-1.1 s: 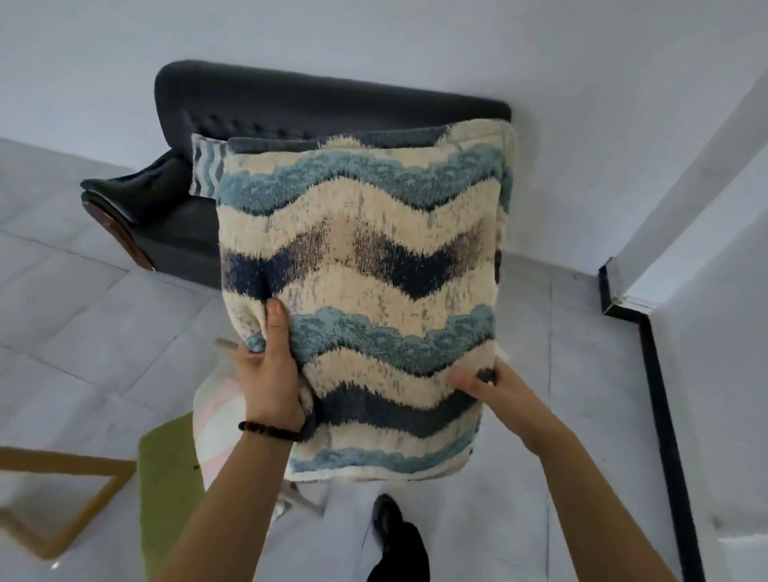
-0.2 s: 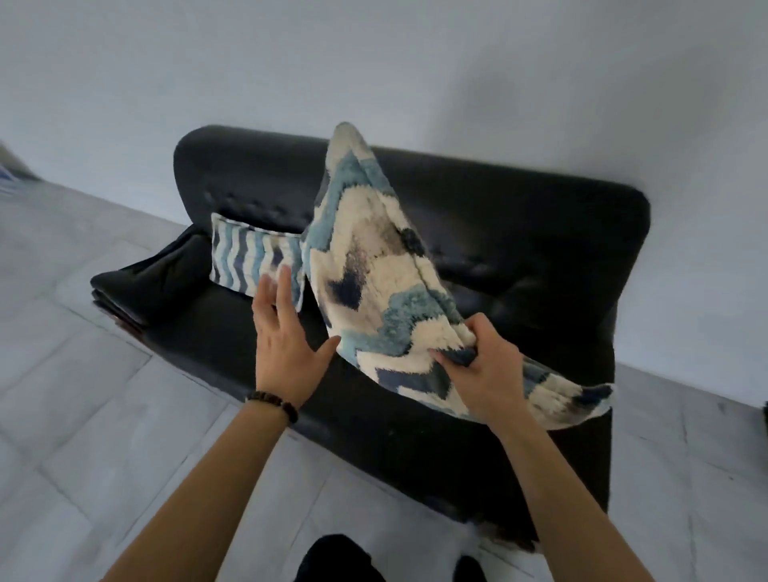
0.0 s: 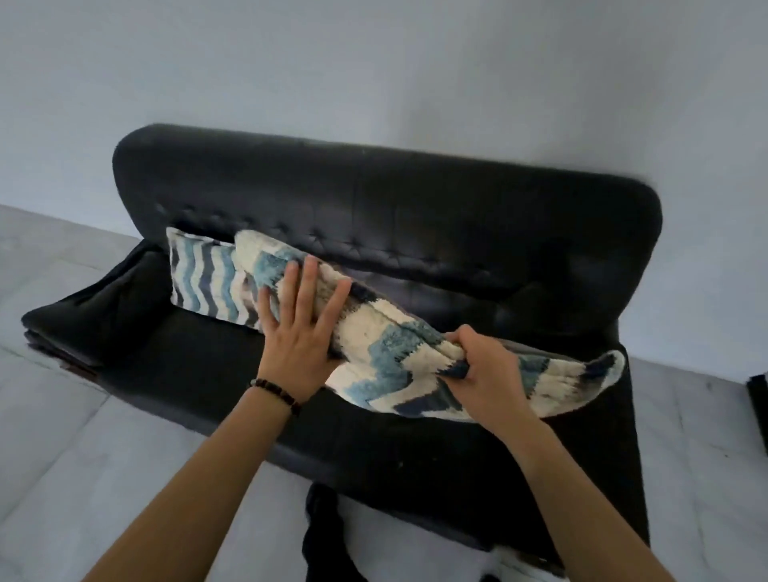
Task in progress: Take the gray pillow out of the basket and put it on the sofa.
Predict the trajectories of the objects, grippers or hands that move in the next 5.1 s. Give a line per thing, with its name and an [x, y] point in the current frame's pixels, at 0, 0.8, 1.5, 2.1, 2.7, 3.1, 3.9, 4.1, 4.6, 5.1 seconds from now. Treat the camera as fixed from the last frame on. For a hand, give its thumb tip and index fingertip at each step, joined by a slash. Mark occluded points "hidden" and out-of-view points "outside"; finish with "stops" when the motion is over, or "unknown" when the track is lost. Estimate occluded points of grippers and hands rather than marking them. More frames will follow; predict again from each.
blue and cream wavy-striped pillow: [402, 348] [377, 322] [383, 313] [388, 315] [386, 305] [383, 312] [392, 328] [392, 319] stops
left hand: [352, 357]/[341, 276] [349, 314]/[348, 291] [336, 299]/[334, 298] [345, 300]/[324, 308] [373, 302]/[372, 279] [369, 309]/[366, 286] [360, 351]/[362, 318] [365, 349]/[360, 320] [347, 311]/[324, 314] [363, 300]/[348, 283]
right hand: [437, 377]/[444, 351] [407, 327]/[425, 305] [432, 342]/[434, 338] [408, 336]/[444, 343] [385, 320]/[393, 291] [381, 324]/[389, 299] [417, 370]/[412, 346] [425, 378]/[427, 351] [379, 348]/[383, 318] [392, 341]/[409, 312]

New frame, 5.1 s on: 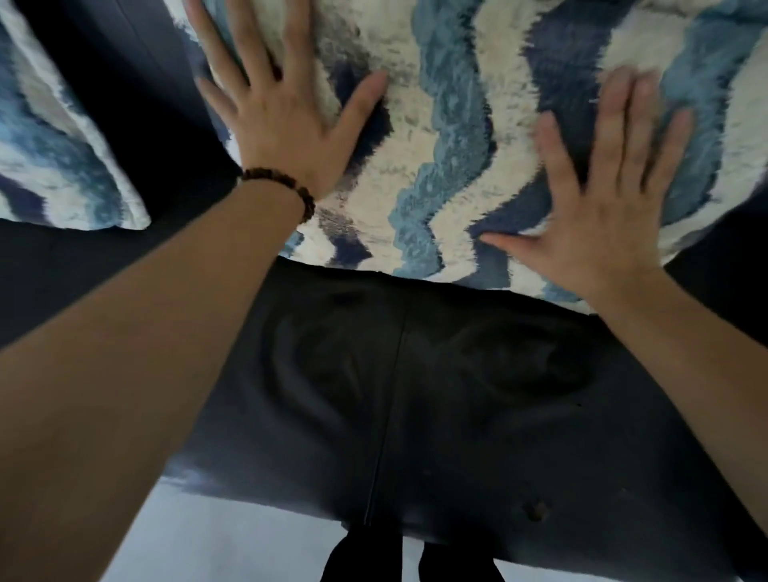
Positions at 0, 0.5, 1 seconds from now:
blue and cream wavy-striped pillow: [480, 126] [473, 161] [489, 165]
left hand: [373, 75]/[284, 0] [410, 268]/[352, 229] [381, 213]/[302, 192]
right hand: [491, 222]/[564, 104] [500, 292]/[572, 239] [611, 249]/[704, 223]

